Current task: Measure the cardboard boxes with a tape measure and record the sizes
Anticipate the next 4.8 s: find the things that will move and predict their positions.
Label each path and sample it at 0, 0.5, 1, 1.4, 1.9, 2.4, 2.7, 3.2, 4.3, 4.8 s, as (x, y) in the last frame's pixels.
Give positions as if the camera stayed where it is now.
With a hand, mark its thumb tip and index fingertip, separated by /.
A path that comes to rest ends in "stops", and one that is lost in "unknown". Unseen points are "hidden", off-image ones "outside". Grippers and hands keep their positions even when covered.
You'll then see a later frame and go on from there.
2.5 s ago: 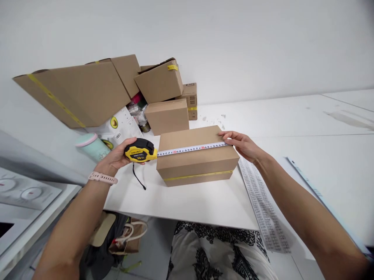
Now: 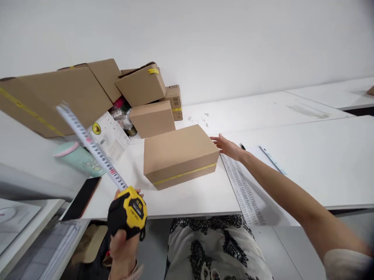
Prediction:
yellow and black tape measure: (127, 213) (122, 181) (144, 158) (177, 200) (174, 181) (176, 181) (185, 191) (184, 196) hidden (138, 147)
cardboard box with yellow tape: (180, 156) (188, 150) (183, 141) (180, 140) (180, 140) (180, 140) (180, 140) (180, 140) (175, 142) (177, 159)
left hand: (121, 224)/(135, 193) (112, 186)/(121, 163) (141, 155)/(147, 140) (170, 188)/(188, 185) (168, 163)/(184, 164) (171, 162)/(186, 163) (178, 174)/(195, 174) (180, 180)/(194, 177) unknown
right hand: (218, 134)/(207, 140) (219, 140)/(218, 120) (202, 125)/(205, 120) (202, 109)/(197, 110) (191, 114)/(191, 118) (191, 117)/(194, 118) (191, 119)/(194, 120) (192, 116)/(196, 118) (210, 164)/(210, 150) (213, 138)/(216, 138)

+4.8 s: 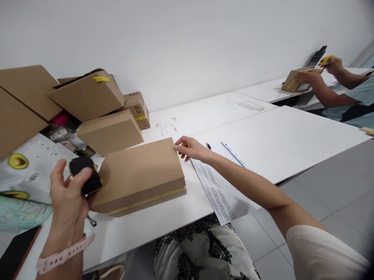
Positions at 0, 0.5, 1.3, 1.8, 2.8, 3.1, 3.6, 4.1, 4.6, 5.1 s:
yellow and black tape measure: (87, 176) (125, 155) (133, 152) stops
black and clear pen: (209, 146) (209, 146) (215, 127) (211, 130) stops
left hand: (90, 166)/(69, 154) (137, 155)/(124, 144) (225, 168)/(213, 156) (225, 166)/(212, 155) (221, 163)/(211, 154) stops
right hand: (175, 146)/(179, 146) (218, 151)/(227, 152) (213, 132)/(210, 139) (203, 144)/(206, 145) (206, 147)/(208, 148) stops

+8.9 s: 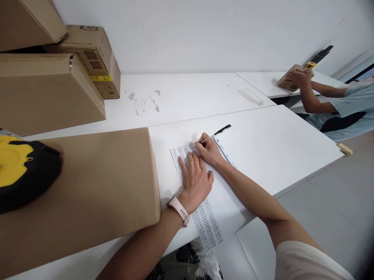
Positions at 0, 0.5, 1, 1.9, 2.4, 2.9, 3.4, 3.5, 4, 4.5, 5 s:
yellow and black tape measure: (23, 173) (23, 173) (23, 173) (23, 173) (23, 173) (23, 173) (23, 173) (23, 173) (34, 157) (20, 199) outside
black and clear pen: (214, 135) (214, 135) (214, 134) (214, 134) (214, 134) (221, 137) (197, 147) (194, 153) stops
right hand: (196, 144)/(201, 146) (197, 143)/(200, 146) (197, 143)/(200, 146) (198, 144)/(201, 145) (198, 143)/(201, 145) (200, 139)/(201, 140) (205, 142)/(194, 136) (205, 142)/(194, 135) (182, 150)/(173, 137) outside/(91, 228) unknown

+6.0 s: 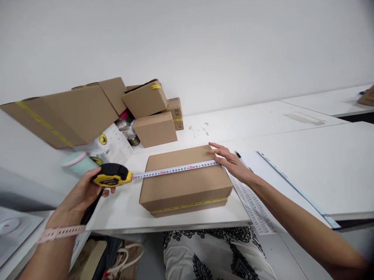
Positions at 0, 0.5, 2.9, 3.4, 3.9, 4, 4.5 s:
yellow and black tape measure: (112, 176) (116, 176) hidden hidden (131, 252) (136, 238) (131, 187)
cardboard box with yellow tape: (185, 181) (185, 181) (185, 181) (185, 181) (185, 181) (188, 179) (187, 160)
right hand: (215, 157)/(208, 154) (213, 158)/(205, 159) (200, 146)/(203, 151) (200, 144)/(203, 149) (230, 169)/(222, 160) (231, 196)/(218, 178) (214, 153)/(215, 136)

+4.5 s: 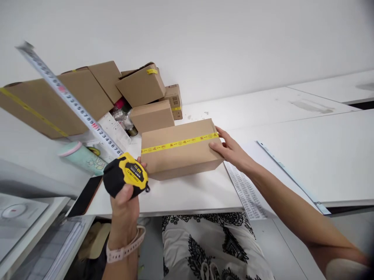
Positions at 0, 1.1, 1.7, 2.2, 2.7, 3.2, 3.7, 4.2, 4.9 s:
yellow and black tape measure: (125, 176) (210, 227) (209, 227) (208, 227) (124, 196) (125, 169) (150, 135) (167, 126) (162, 129)
cardboard box with yellow tape: (181, 149) (173, 150) (173, 150) (173, 150) (173, 150) (175, 151) (176, 138) stops
black and clear pen: (241, 151) (241, 151) (241, 151) (241, 151) (241, 151) (241, 151) (242, 152) (243, 152) (256, 140)
left hand: (133, 180)/(127, 160) (210, 213)/(228, 218) unknown
right hand: (210, 142)/(212, 124) (184, 120)/(186, 122) (184, 122)/(187, 123) (210, 93)/(206, 94) (222, 163)/(217, 151) (204, 145)/(206, 134) (214, 131)/(216, 134) (239, 150)/(238, 145) (243, 134)/(238, 137)

